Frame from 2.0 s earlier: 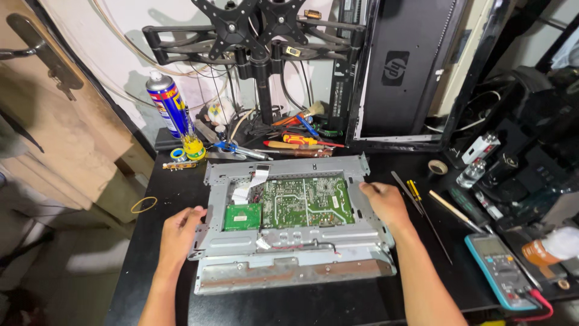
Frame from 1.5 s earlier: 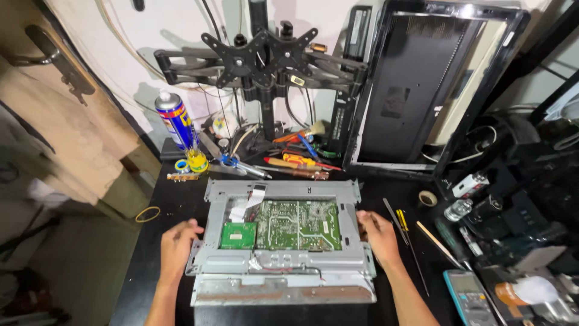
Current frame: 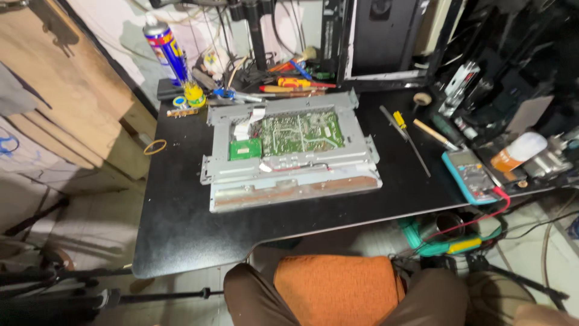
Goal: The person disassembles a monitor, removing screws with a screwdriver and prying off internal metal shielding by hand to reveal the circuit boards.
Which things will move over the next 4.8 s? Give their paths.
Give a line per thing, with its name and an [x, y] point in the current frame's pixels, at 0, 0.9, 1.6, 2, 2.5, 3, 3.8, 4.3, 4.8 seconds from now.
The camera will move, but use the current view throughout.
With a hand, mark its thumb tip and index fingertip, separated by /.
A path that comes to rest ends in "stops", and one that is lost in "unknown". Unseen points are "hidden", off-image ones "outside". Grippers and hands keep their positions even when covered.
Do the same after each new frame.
red and yellow screwdriver: [300, 83] [300, 83] [300, 83] [300, 83] [300, 83] [293, 75] [280, 59] [257, 126] [245, 147]
left hand: [141, 241]/[149, 236] [127, 252]/[133, 244] [126, 258]/[128, 245] [155, 197]/[156, 181] [198, 137]/[200, 131] [205, 141]/[207, 139] [204, 144]/[208, 144] [207, 153]/[207, 148] [210, 154]/[209, 148]
right hand: [473, 163]/[466, 156] [479, 155]/[472, 148] [460, 157]/[455, 152] [462, 124]/[456, 123] [348, 111]/[348, 108] [295, 86]/[297, 74] [285, 77]/[283, 48] [258, 136]/[263, 88] [247, 159]/[241, 121]

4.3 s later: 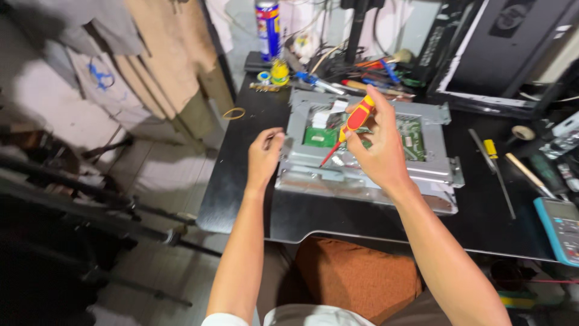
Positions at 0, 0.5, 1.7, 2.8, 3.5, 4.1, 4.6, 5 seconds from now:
red and yellow screwdriver: [353, 123] [329, 141] [321, 142] [321, 144] [323, 145] [327, 144] [320, 145] [321, 146]
left hand: [282, 135]/[282, 130] [285, 137]/[284, 131] [272, 128]/[282, 132] stops
right hand: [349, 133]/[371, 86] [330, 153]/[337, 114] [318, 138]/[321, 119] [330, 129]/[320, 118] [329, 134]/[322, 116] [328, 132]/[318, 119] [316, 142]/[313, 120] [324, 133]/[314, 113]

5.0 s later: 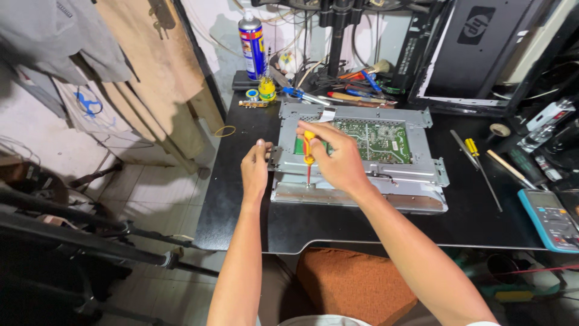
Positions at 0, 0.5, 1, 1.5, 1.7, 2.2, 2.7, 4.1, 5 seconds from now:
red and yellow screwdriver: [308, 152] [312, 148] [343, 127] [350, 127] [355, 128] [376, 132] [426, 146] [425, 165] [405, 160]
small screw: [308, 187] [308, 186] [304, 163] [304, 158] [306, 159] hidden hidden hidden hidden
left hand: [260, 142]/[271, 146] [259, 142]/[271, 146] [276, 153]/[276, 148] [306, 161]/[302, 157] [309, 161]/[303, 157] [324, 167]/[325, 166] [343, 180]/[345, 177] [341, 181]/[340, 179] [339, 181]/[338, 178]
right hand: [311, 141]/[301, 123] [306, 149]/[302, 126] [350, 118]/[357, 93] [366, 112]/[376, 94] [372, 112]/[382, 95] [399, 115]/[406, 97] [449, 125]/[460, 112] [426, 153]/[439, 135] [388, 154]/[404, 135]

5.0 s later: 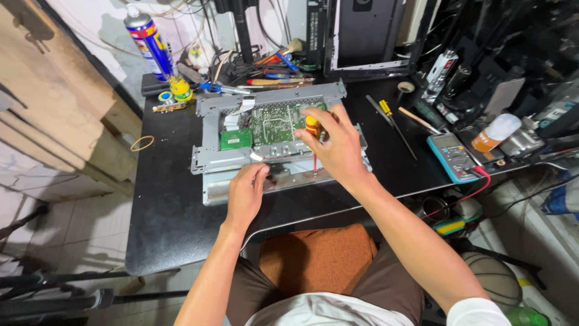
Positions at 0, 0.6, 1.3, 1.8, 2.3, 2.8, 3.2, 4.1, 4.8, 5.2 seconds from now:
red and yellow screwdriver: [313, 135] [318, 137] [320, 135] [320, 135] [320, 136] [321, 132] [320, 135] [319, 136] [332, 126] [311, 121]
small screw: [316, 175] [314, 175] [314, 174] [314, 174] [314, 174] [314, 174] [314, 174] [313, 175] [305, 168] [273, 160]
right hand: [297, 133]/[306, 111] [314, 126]/[309, 110] [321, 122]/[318, 106] [320, 123]/[315, 112] [325, 121]/[316, 110] [321, 124]/[317, 110] [327, 121]/[320, 112] [318, 131]/[312, 114] [339, 112]/[338, 95] [327, 102]/[330, 89]

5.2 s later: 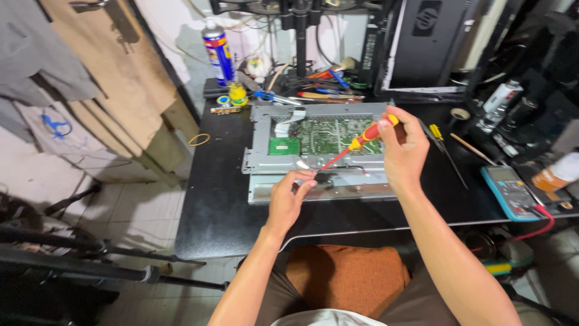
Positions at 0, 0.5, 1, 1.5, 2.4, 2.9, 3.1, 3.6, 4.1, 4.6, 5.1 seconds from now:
red and yellow screwdriver: [363, 139] [350, 142] [335, 133] [319, 129] [330, 122] [362, 125] [395, 127] [426, 134] [455, 155] [441, 147] [441, 147]
small screw: [319, 170] [308, 176] hidden hidden hidden hidden hidden hidden hidden hidden hidden
left hand: [313, 182]/[308, 178] [309, 179]/[301, 178] [227, 134]/[222, 132] [217, 125]/[218, 125] [210, 116]/[209, 114] [248, 113]/[247, 111] [268, 119]/[268, 114] [255, 141]/[252, 137] [275, 174]/[253, 139] [277, 174]/[250, 142] [285, 177]/[265, 157]
right hand: [382, 122]/[386, 110] [370, 123]/[375, 112] [355, 115]/[358, 107] [340, 112]/[342, 104] [351, 108]/[353, 101] [383, 97]/[386, 95] [408, 97]/[405, 98] [421, 137]/[422, 122] [413, 133]/[415, 129] [399, 140]/[395, 134] [401, 131]/[402, 129]

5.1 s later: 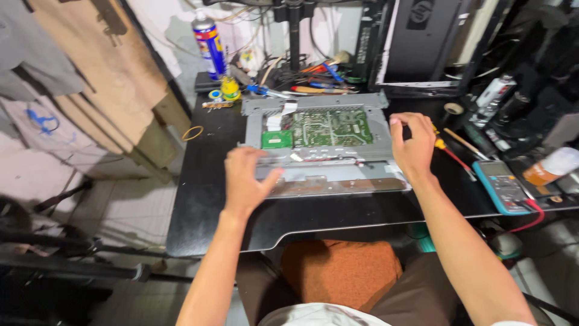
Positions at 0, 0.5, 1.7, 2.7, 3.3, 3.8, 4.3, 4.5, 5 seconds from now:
long metal shielding strip: [331, 187] [323, 186] [327, 185] [325, 185] [216, 116] [191, 147] [193, 157] [182, 162] [197, 159]
left hand: [278, 169]/[257, 149] [292, 199]/[282, 176] [294, 197]/[291, 179] [292, 198]/[287, 178] [203, 162]/[184, 156] [180, 173]/[184, 172] [181, 183]/[182, 181] [171, 185]/[172, 182] [176, 188]/[177, 185]
right hand: [394, 121]/[395, 119] [302, 195]/[303, 177] [306, 200]/[307, 184] [312, 197]/[314, 180] [228, 174]/[220, 156] [228, 194]/[220, 181] stops

